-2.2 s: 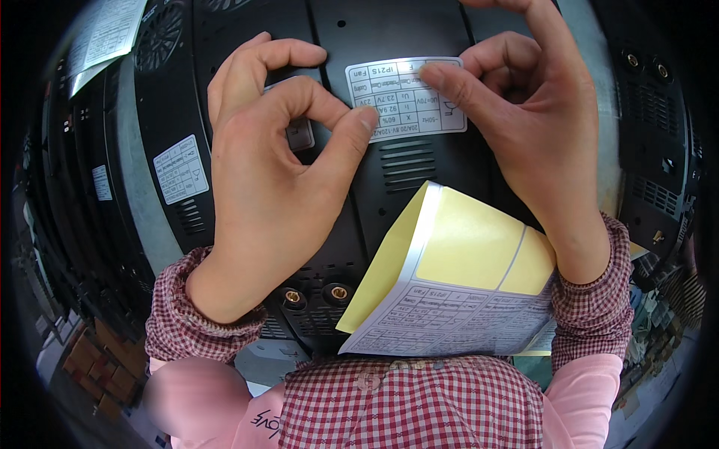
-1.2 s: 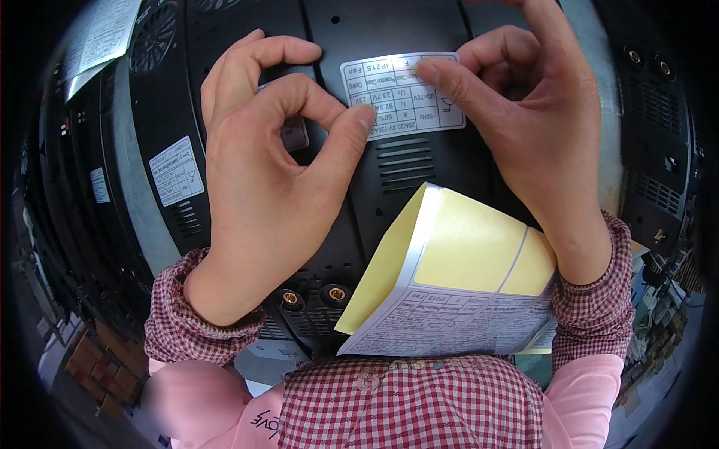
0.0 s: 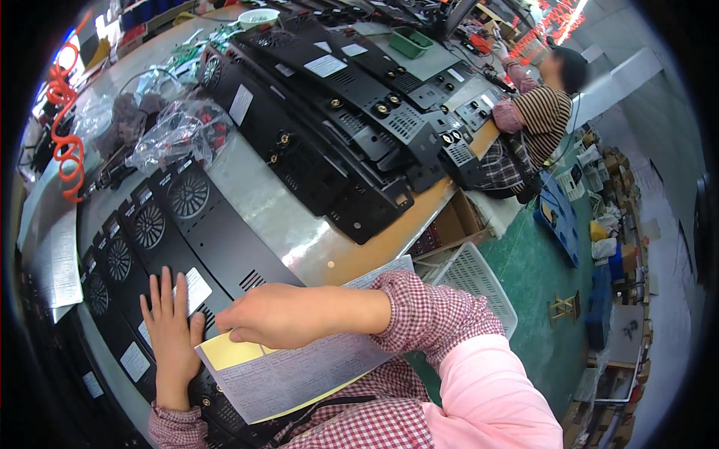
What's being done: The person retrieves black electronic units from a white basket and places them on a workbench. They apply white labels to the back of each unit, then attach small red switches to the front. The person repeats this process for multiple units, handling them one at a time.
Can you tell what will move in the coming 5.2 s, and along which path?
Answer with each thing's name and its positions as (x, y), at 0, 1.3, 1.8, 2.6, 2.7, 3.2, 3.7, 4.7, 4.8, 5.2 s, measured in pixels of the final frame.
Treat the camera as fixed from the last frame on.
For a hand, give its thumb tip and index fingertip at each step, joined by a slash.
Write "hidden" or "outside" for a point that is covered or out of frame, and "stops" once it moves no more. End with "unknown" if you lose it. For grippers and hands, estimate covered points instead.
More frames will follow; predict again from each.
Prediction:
white specification label: hidden (240, 347) (232, 356) (222, 324) (223, 319) (206, 253) (208, 251) (217, 269) stops
yellow-backed label sheet: (303, 359) (258, 363) (258, 367) (266, 367) stops
left hand: (199, 314)/(182, 278) (153, 345)/(173, 356) (151, 352)/(170, 365) (240, 312)/(228, 305) (237, 312)/(227, 308) (202, 247)/(203, 240) (200, 257)/(206, 252) (226, 283)/(218, 287) stops
right hand: (237, 343)/(236, 334) (258, 332)/(242, 304) (263, 332)/(254, 322) (253, 294)/(251, 285) (254, 297)/(251, 279) (263, 275)/(256, 248) (248, 234)/(253, 214) (254, 250)/(249, 222) stops

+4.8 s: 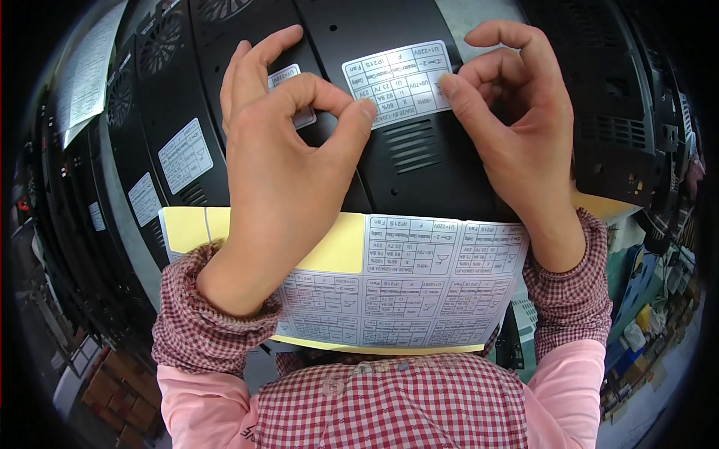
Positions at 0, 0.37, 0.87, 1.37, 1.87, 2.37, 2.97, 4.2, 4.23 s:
yellow-backed label sheet: (354, 281) (354, 281) (354, 281) (354, 281) (354, 281) (354, 281) (354, 281) (61, 230) (64, 226)
left hand: (358, 110)/(336, 114) (358, 110)/(334, 112) (359, 111)/(335, 114) (378, 118)/(353, 118) (366, 112)/(345, 114) (361, 111)/(337, 114) (431, 161)/(453, 81) (50, 221)/(27, 189) (50, 217)/(28, 184)

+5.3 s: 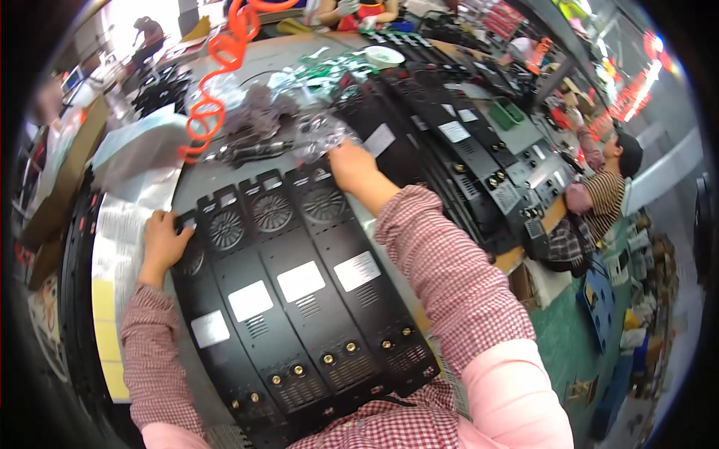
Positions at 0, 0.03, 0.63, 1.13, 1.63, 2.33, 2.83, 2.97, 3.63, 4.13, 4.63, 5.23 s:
black vented panel: (213, 335) (212, 336) (214, 338) (234, 375) (188, 425) outside hidden hidden hidden hidden hidden (170, 307)
red rocker switch: hidden hidden hidden hidden hidden (320, 427) outside outside outside outside (145, 394) (166, 185)
left hand: (191, 228)/(176, 216) (188, 231)/(174, 219) (173, 227)/(177, 218) (162, 251)/(170, 236) unknown
right hand: (343, 167)/(341, 160) (342, 166)/(341, 159) (338, 166)/(340, 158) (334, 168)/(337, 155) (334, 162)/(337, 148) (320, 371)/(322, 318) (256, 401)/(202, 442) (256, 401)/(196, 441) (240, 422)/(191, 414) (209, 447)/(174, 393) (154, 360)/(147, 308) (351, 173)/(344, 167)

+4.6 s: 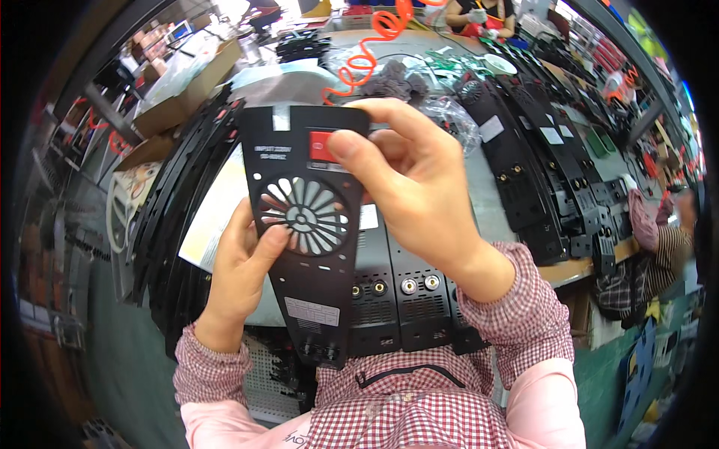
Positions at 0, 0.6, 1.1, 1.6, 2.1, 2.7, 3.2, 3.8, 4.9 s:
black vented panel: (309, 253) (285, 201) (317, 138) stops
black vented panel: (373, 253) (373, 253) (361, 239) (359, 241) (361, 234) (353, 209) (413, 201) (438, 220) (417, 254)
red rocker switch: (326, 146) (307, 115) (336, 112) stops
red rocker switch: hidden hidden hidden (473, 155) (470, 154) (473, 129) (488, 90) (493, 44) (463, 32)
left hand: (288, 214)/(281, 178) (283, 140)/(271, 130) (360, 144)/(348, 128) (359, 146)/(347, 130) (361, 136)/(353, 123) (330, 103)/(341, 100) (360, 58)/(376, 54) (432, 55)/(440, 53) (443, 60)/(437, 48)
right hand: (336, 143)/(337, 125) (464, 153)/(460, 146) (467, 154)/(474, 147) (476, 164)/(476, 152) (478, 163)/(469, 154) (464, 148)/(473, 122) (432, 134)/(448, 67) (493, 83)/(495, 21) (472, 75)/(464, 7)

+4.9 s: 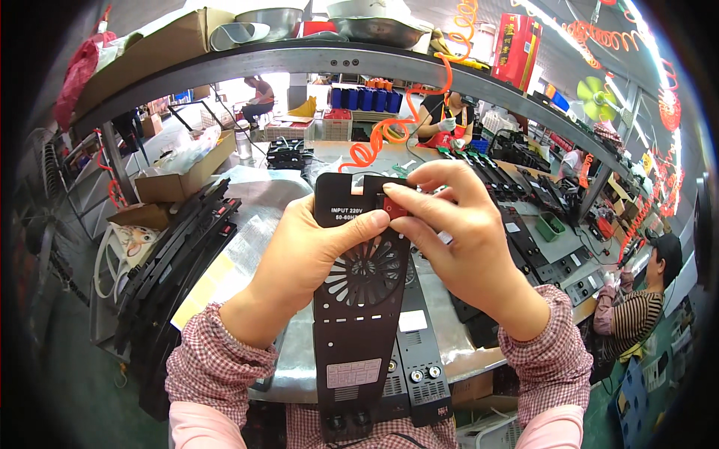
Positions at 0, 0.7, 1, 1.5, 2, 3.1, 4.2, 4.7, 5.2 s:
white specification label: (370, 314) (370, 314) (370, 314) (370, 314) (370, 314) (361, 305) (421, 342) (422, 355) (417, 364)
black vented panel: (358, 314) (350, 328) (358, 296) (285, 300) stops
black vented panel: (393, 376) (393, 376) (393, 376) (393, 376) (366, 293) (358, 243) (423, 290) (429, 303) (429, 312)
red rocker switch: (393, 207) (381, 210) (386, 190) (298, 212) (303, 218) stops
red rocker switch: hidden hidden hidden hidden hidden (415, 242) (445, 210) (440, 218) (453, 211)
left hand: (384, 217)/(384, 202) (375, 216)/(368, 210) (350, 279)/(348, 254) (282, 252)/(265, 238) (361, 273)/(358, 251) (338, 216)/(337, 215) (409, 202)/(418, 193) (416, 210)/(422, 201) (420, 211)/(423, 207)
right hand: (403, 223)/(400, 181) (385, 207)/(384, 192) (391, 188)/(388, 178) (413, 271)/(414, 266) (420, 257)/(412, 242) (413, 253)/(415, 239) (445, 234)/(445, 191) (452, 238)/(446, 194) (462, 226)/(453, 191)

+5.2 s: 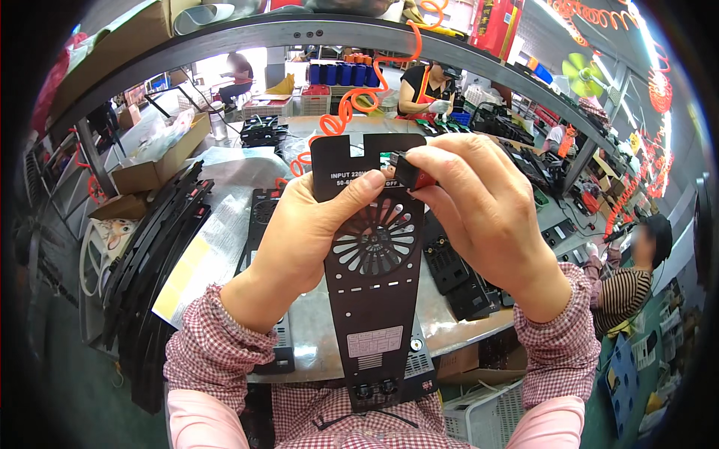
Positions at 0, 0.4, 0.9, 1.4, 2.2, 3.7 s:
white specification label: (374, 341) (375, 351) (365, 358) (359, 340) (312, 280) (312, 280)
white specification label: (391, 297) (391, 297) (391, 297) (391, 297) (391, 297) (419, 322)
black vented panel: (373, 283) (375, 295) (364, 296) (353, 283) (306, 289) (313, 295)
black vented panel: (419, 354) (419, 354) (419, 354) (419, 354) (419, 354) (386, 265)
red rocker switch: (413, 174) (409, 178) (393, 173) (366, 163) (313, 211) hidden
left hand: (379, 176)/(385, 172) (387, 187)/(390, 166) (382, 178)/(385, 158) (359, 176)/(357, 159) (315, 233)/(308, 204) (381, 145)/(387, 140)
right hand: (427, 191)/(412, 152) (416, 194)/(403, 150) (400, 172)/(388, 130) (374, 160)/(368, 147) (405, 231)/(403, 229) (449, 218)/(457, 173)

